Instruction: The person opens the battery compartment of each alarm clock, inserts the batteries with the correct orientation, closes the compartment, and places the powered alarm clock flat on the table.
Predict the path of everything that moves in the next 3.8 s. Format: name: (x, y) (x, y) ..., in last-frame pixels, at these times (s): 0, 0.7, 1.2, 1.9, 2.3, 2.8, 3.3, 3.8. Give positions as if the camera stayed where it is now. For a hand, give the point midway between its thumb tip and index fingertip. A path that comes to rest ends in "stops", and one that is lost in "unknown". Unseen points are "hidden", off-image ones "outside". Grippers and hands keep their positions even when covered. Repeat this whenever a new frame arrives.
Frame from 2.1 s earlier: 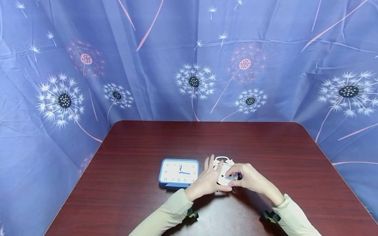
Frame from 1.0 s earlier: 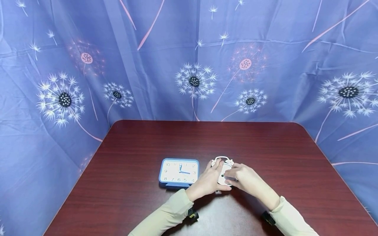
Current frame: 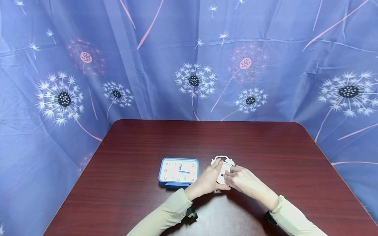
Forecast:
white battery cover: (221, 180) (222, 180) (222, 180) (223, 177) (225, 175) (229, 171) (236, 166) (241, 165)
right hand: (231, 179) (230, 181) (228, 181) (229, 180) (231, 178) (233, 175) (239, 170) (247, 167)

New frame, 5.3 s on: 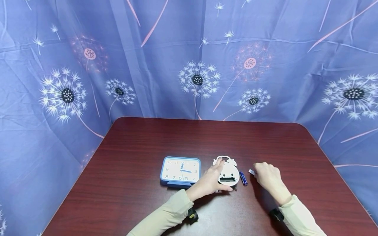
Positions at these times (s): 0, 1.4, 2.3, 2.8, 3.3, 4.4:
white battery cover: (253, 172) hidden hidden hidden hidden (262, 176)
blue AA battery: (243, 178) (243, 175) (242, 167) (238, 167) (233, 172) (228, 178)
right hand: (259, 175) (245, 179) (242, 167) (235, 166) (233, 173) (230, 177)

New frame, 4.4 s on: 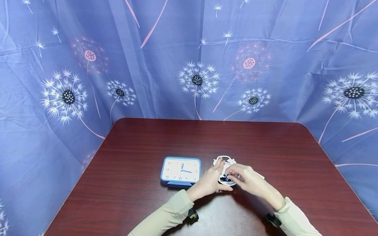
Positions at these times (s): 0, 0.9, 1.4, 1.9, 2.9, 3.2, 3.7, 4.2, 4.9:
right hand: (230, 176) (232, 179) (234, 179) (233, 180) (236, 177) (238, 177) (237, 177) (236, 176) (237, 168)

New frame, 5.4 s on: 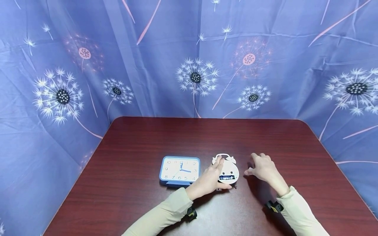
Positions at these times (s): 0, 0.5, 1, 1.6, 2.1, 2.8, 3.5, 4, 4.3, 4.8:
white battery cover: hidden (252, 172) (251, 171) (250, 169) (244, 165) (230, 175) (224, 179) stops
right hand: (250, 166) (256, 175) (255, 174) (253, 170) (246, 165) (234, 177) (230, 182) (230, 181) stops

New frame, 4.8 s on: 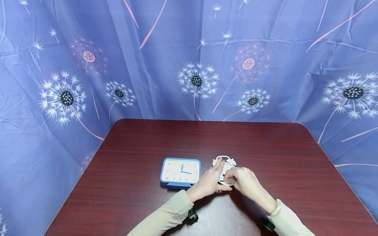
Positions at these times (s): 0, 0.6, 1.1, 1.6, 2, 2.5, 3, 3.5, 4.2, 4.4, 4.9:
right hand: (228, 181) (230, 181) (231, 180) (232, 180) (231, 180) (231, 180) (231, 180) (234, 172) (235, 174) stops

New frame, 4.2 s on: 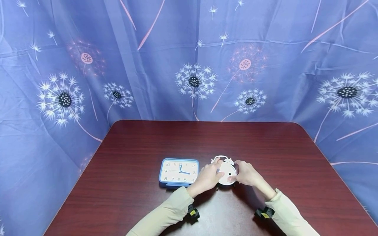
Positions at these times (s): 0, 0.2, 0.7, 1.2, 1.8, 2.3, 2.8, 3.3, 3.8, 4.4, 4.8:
right hand: (233, 174) (233, 176) (233, 177) (233, 176) (233, 176) (227, 181) (231, 180) stops

